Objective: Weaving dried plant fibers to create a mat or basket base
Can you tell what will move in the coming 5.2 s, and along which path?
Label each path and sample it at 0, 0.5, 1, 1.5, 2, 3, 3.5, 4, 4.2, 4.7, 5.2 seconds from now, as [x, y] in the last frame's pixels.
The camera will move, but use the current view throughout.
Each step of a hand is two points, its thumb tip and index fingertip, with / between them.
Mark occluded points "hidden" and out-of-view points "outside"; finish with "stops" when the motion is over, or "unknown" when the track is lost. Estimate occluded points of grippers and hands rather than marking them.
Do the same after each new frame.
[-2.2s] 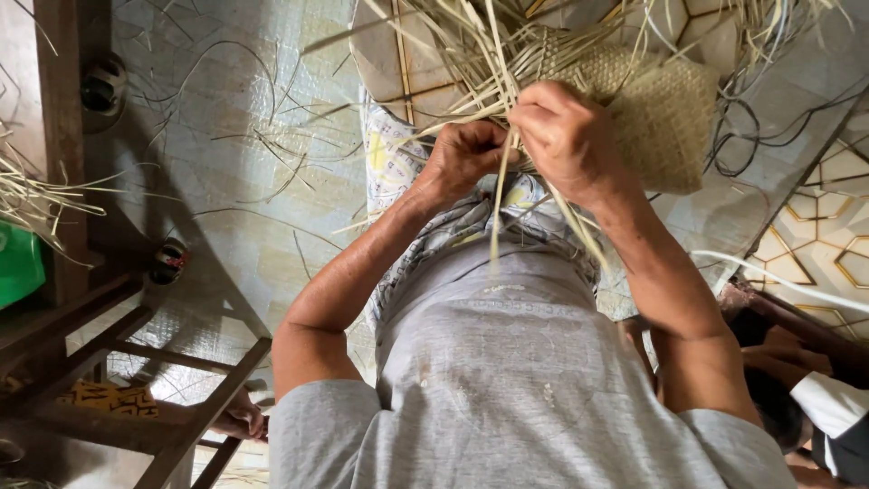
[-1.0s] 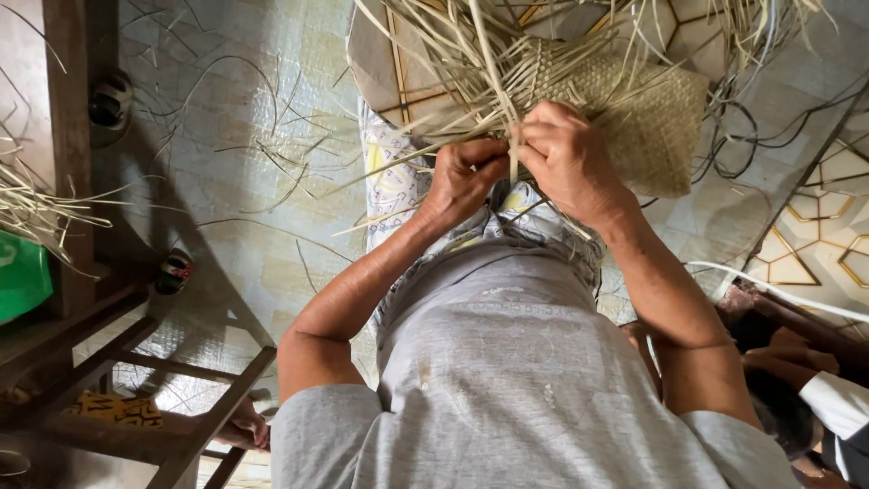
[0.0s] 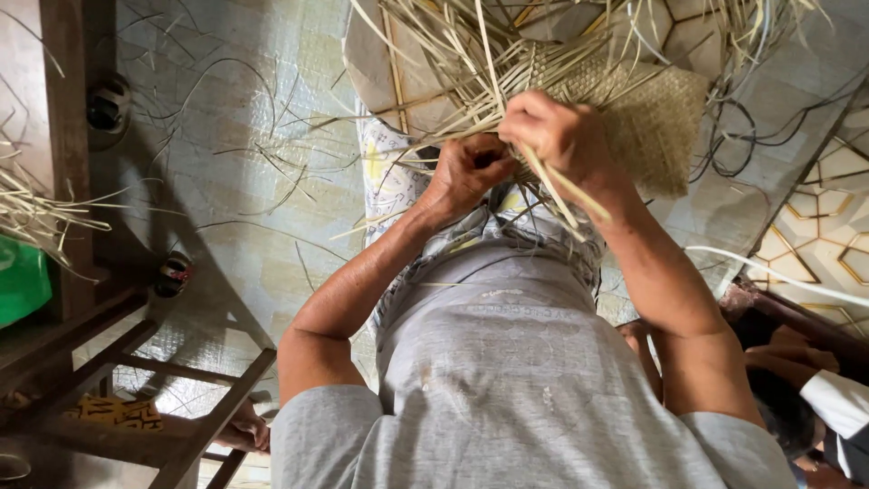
partly woven straw basket with loose fiber ends: [618, 114] [616, 115] [611, 118] [615, 109] [619, 112] [614, 104] [614, 115] [616, 122] [614, 127] stops
left hand: [517, 163]/[509, 162] [515, 155]/[521, 151] [522, 154]/[519, 153] [516, 157]/[509, 157] [518, 161]/[506, 168] [524, 147]/[491, 162] [522, 142]/[504, 159] [530, 151]/[513, 164] [538, 148]/[520, 161] [522, 150]/[515, 170] [535, 154]/[534, 158]
right hand: [506, 137]/[506, 141] [513, 149]/[513, 133] [538, 164]/[533, 170] [534, 148]/[532, 144] [512, 137]/[512, 130] [561, 142]/[560, 145] [546, 163]/[551, 163] [546, 174]/[555, 171] [556, 178]/[565, 172] [534, 197]/[540, 203] [538, 190]/[539, 196]

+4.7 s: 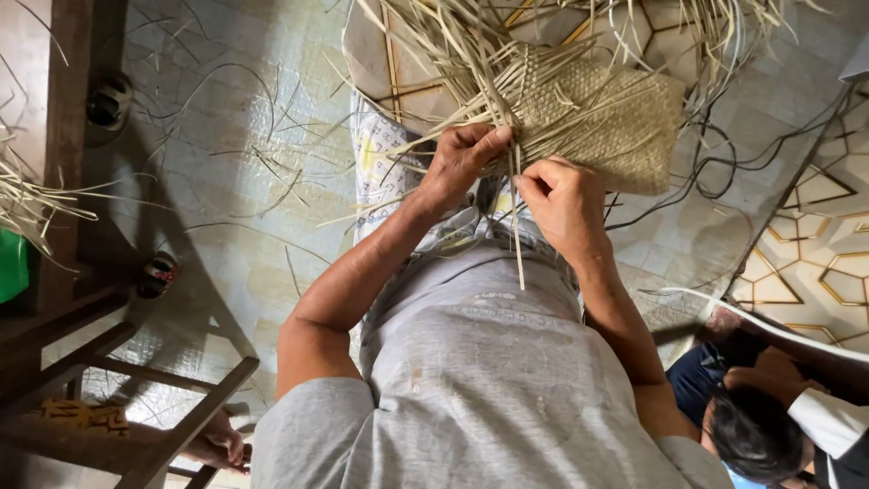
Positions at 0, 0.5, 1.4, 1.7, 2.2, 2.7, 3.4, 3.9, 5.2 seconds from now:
partly woven straw basket with loose fiber ends: [592, 117] [592, 112] [592, 110] [596, 109] [601, 110] [603, 109] [608, 113] [612, 109] [605, 113]
left hand: [508, 134]/[502, 155] [521, 138]/[520, 143] [523, 144]/[505, 141] [526, 146]/[517, 140] [535, 149]/[527, 141] [540, 143]/[522, 143] [540, 131]/[532, 135] [531, 139]/[525, 145] [501, 154]/[500, 148]
right hand: [519, 178]/[525, 183] [523, 171]/[524, 178] [518, 178]/[521, 181] [520, 179]/[522, 182] [522, 185]/[523, 185] [522, 143]/[516, 129] [525, 153]/[528, 148] [547, 149]/[545, 150] [516, 144]/[510, 133]

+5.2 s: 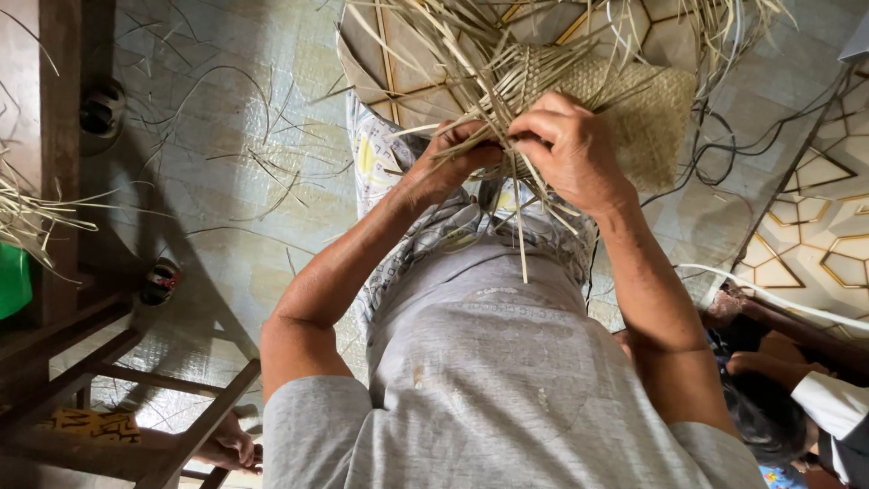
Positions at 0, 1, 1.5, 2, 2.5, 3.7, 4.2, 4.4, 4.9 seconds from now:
left hand: [504, 155]/[503, 149] [503, 163]/[503, 169] [502, 160]/[502, 151] [506, 163]/[507, 155] [504, 157]/[506, 153] [508, 151]/[505, 157] [514, 155]/[513, 153] [519, 165]/[503, 172] [505, 153]/[499, 165]
right hand: [519, 145]/[513, 134] [501, 165]/[504, 163] [522, 129]/[523, 136] [522, 171]/[509, 163] [530, 147]/[534, 154] [514, 161]/[504, 142] [522, 163]/[512, 165] [500, 121]/[503, 133] [526, 143]/[515, 138]

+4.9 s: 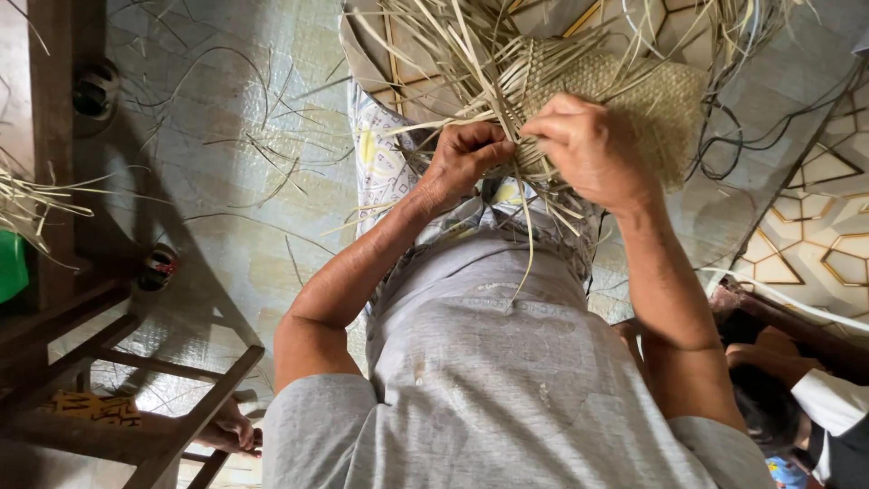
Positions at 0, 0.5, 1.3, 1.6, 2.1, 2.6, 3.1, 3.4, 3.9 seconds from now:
left hand: [513, 147]/[506, 159] [515, 142]/[513, 146] [529, 145]/[515, 152] [527, 141]/[517, 149] [541, 150]/[530, 151] [532, 148]/[522, 137] [527, 147]/[513, 136] [532, 146]/[521, 136] [539, 155]/[540, 139]
right hand: [536, 137]/[524, 131] [529, 156]/[525, 162] [539, 138]/[527, 137] [521, 147]/[520, 143] [535, 183]/[538, 186] [543, 175]/[537, 184] [524, 163]/[524, 130] stops

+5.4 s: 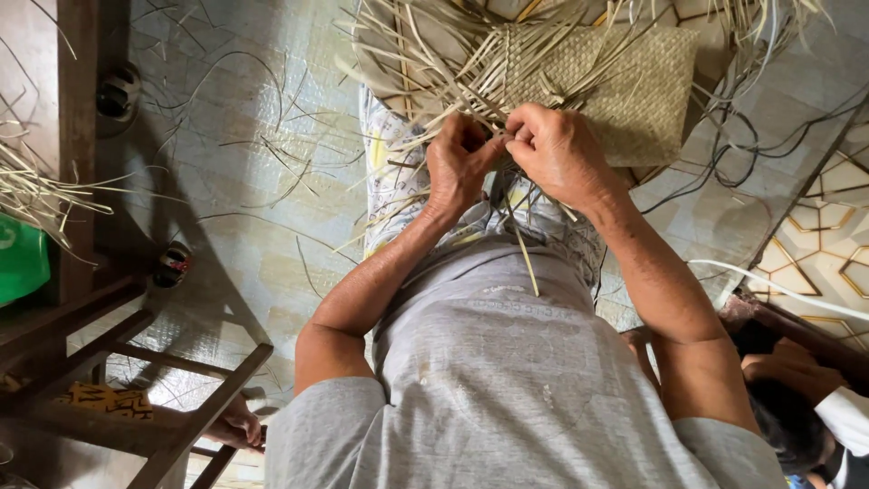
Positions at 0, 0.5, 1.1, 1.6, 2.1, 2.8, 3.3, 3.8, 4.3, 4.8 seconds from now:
left hand: [509, 139]/[480, 136] [521, 137]/[509, 138] [514, 132]/[492, 146] [487, 149]/[488, 145] [488, 146]/[491, 138] [491, 157]/[491, 162] [493, 146]/[490, 148] [491, 142]/[480, 156] [495, 147]/[492, 151] [489, 142]/[476, 153]
right hand: [513, 144]/[507, 134] [527, 149]/[528, 147] [532, 139]/[525, 117] [502, 150]/[517, 124] [493, 141]/[495, 151] [485, 122]/[483, 121] [504, 137]/[516, 137] [564, 107]/[551, 111] [500, 150]/[505, 148] [485, 120]/[481, 119]

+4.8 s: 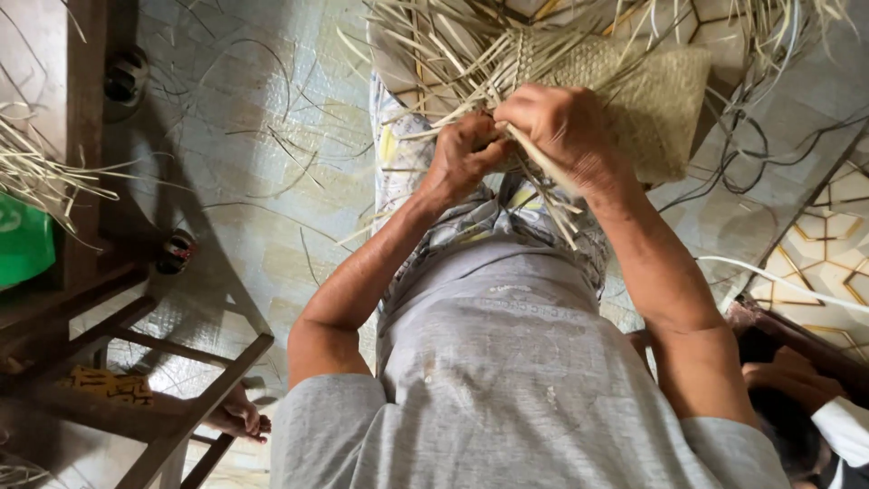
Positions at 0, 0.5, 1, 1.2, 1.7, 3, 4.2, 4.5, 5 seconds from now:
partly woven straw basket with loose fiber ends: [618, 103] [615, 101] [615, 103] [613, 102] [615, 100] [599, 107] [599, 99] [631, 92] [635, 89]
left hand: [503, 142]/[490, 153] [508, 139]/[515, 148] [515, 145]/[509, 146] [521, 143]/[513, 145] [514, 144]/[508, 150] [515, 143]/[503, 147] [515, 140]/[501, 136] [555, 128]/[551, 113] [538, 120]/[534, 104]
right hand: [501, 120]/[496, 119] [509, 128]/[514, 129] [529, 158]/[523, 153] [533, 149]/[528, 152] [516, 123]/[518, 124] [555, 205]/[538, 219] [511, 143]/[502, 125] [553, 132]/[552, 102] [542, 115]/[531, 94]

